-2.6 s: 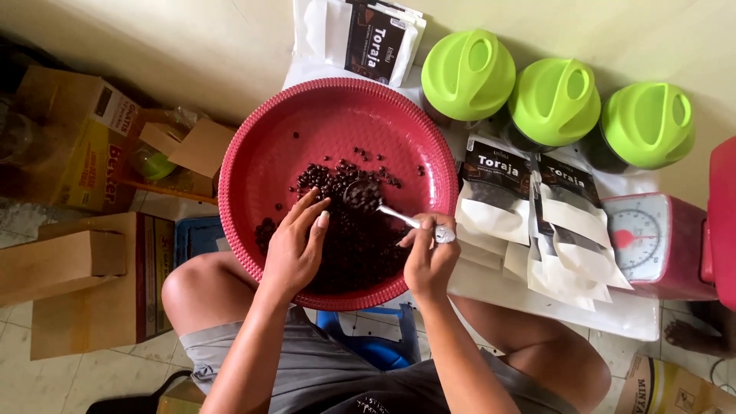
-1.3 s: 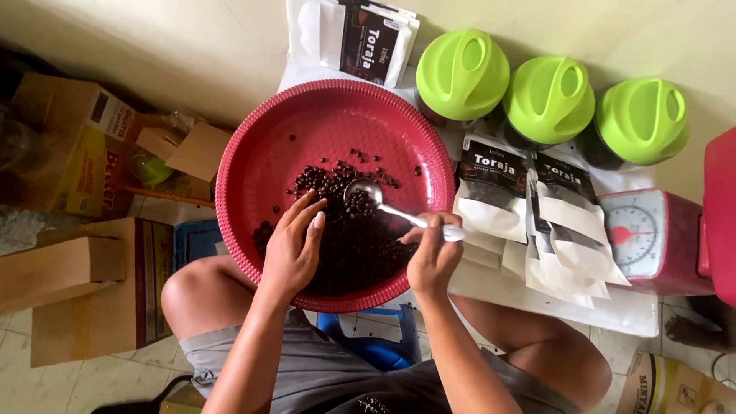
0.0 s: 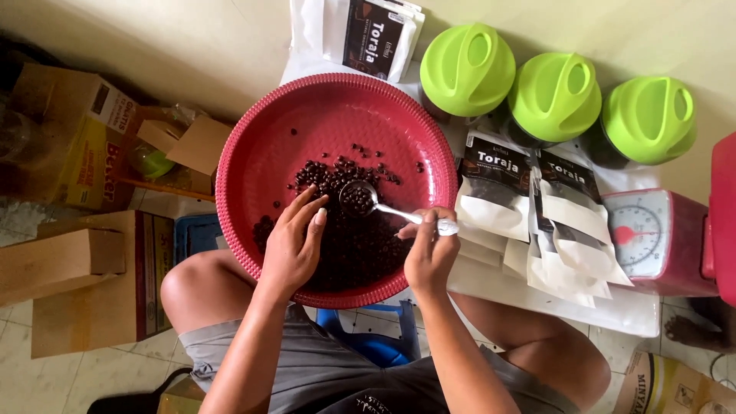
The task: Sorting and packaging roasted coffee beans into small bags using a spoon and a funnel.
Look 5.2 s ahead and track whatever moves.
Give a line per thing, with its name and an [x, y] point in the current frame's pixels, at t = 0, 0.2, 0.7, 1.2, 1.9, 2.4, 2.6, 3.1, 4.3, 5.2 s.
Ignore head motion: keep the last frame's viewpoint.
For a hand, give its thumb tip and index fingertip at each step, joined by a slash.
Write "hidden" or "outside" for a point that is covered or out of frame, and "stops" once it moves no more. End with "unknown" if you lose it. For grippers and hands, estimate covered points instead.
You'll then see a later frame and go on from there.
metal spoon: [394, 212] [394, 211] [395, 210] [397, 208] [396, 207] [397, 207] [395, 208] [397, 208] [490, 236] outside
left hand: [322, 210]/[329, 195] [322, 211]/[329, 195] [323, 211]/[330, 195] [322, 212]/[329, 196] [320, 211]/[328, 195] [322, 212]/[329, 196] [321, 213]/[328, 197] [321, 212]/[328, 197] [397, 227]/[393, 207] [438, 243]/[440, 217]
right hand: [431, 215]/[419, 217] [432, 215]/[419, 217] [428, 218]/[416, 220] [435, 215]/[421, 216] [435, 213]/[423, 215] [434, 217]/[423, 217] [429, 217]/[419, 218] [433, 215]/[423, 217] [518, 256]/[514, 254] outside

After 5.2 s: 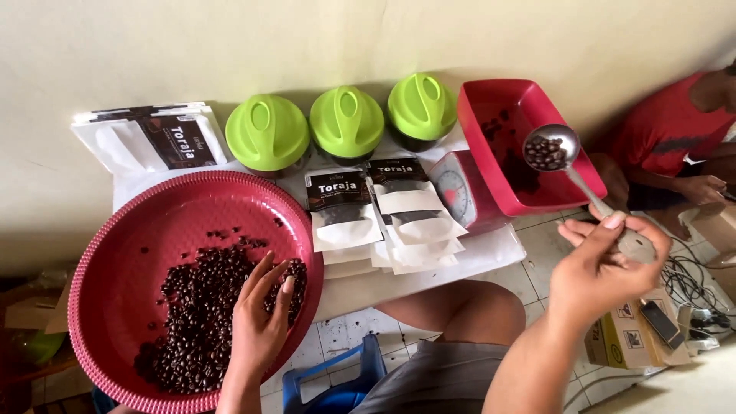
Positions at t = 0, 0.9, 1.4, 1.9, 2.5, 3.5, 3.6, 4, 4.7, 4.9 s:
metal spoon: [587, 190] [318, 292] [292, 273] [225, 327] [246, 272] stops
left hand: [290, 284]/[288, 261] [144, 321]/[135, 305] [128, 328]/[108, 318] [113, 332]/[108, 317] [146, 307]/[140, 291] [171, 299]/[167, 289] stops
right hand: [616, 214]/[624, 220] [352, 317]/[342, 309] [316, 288]/[312, 290] [239, 314]/[237, 326] [272, 258]/[269, 269] [278, 258]/[269, 266] [271, 263]/[266, 273] [275, 262]/[268, 273] stops

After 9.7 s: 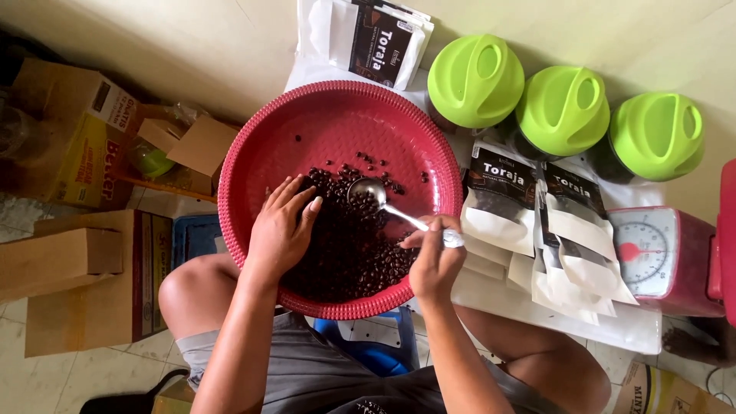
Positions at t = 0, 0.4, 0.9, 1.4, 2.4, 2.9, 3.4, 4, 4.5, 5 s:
metal spoon: [400, 213] [402, 214] [400, 216] [402, 212] [401, 215] [458, 239] outside outside [453, 243] [393, 194]
left hand: [321, 201]/[316, 189] [322, 201]/[316, 188] [321, 201]/[316, 189] [322, 201]/[316, 188] [322, 201]/[316, 188] [333, 210]/[324, 192] [401, 231]/[400, 207] [368, 225]/[370, 204] [260, 210]/[274, 192] [295, 206]/[296, 193]
right hand: [438, 224]/[420, 225] [441, 223]/[421, 226] [441, 224]/[425, 227] [440, 226]/[423, 225] [439, 223]/[425, 226] [502, 246]/[484, 247] outside outside [473, 281]/[463, 271] [417, 219]/[409, 219]

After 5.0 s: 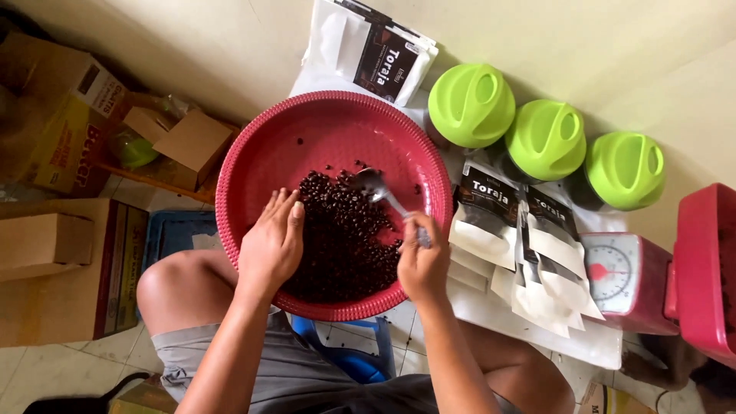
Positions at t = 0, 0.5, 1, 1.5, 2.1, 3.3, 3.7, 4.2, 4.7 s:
metal spoon: [392, 201] [367, 244] [383, 231] [384, 229] [386, 231] [386, 228] [385, 228] [386, 230] [391, 226]
left hand: [300, 204]/[298, 193] [299, 212]/[315, 197] [309, 213]/[318, 197] [317, 214]/[324, 198] stops
right hand: [413, 227]/[405, 225] [383, 235]/[374, 247] [413, 233]/[399, 238] [419, 234]/[403, 239] [421, 233]/[404, 237] [422, 235]/[408, 238] [425, 232]/[410, 236] [423, 233]/[407, 237] [432, 233]/[416, 236]

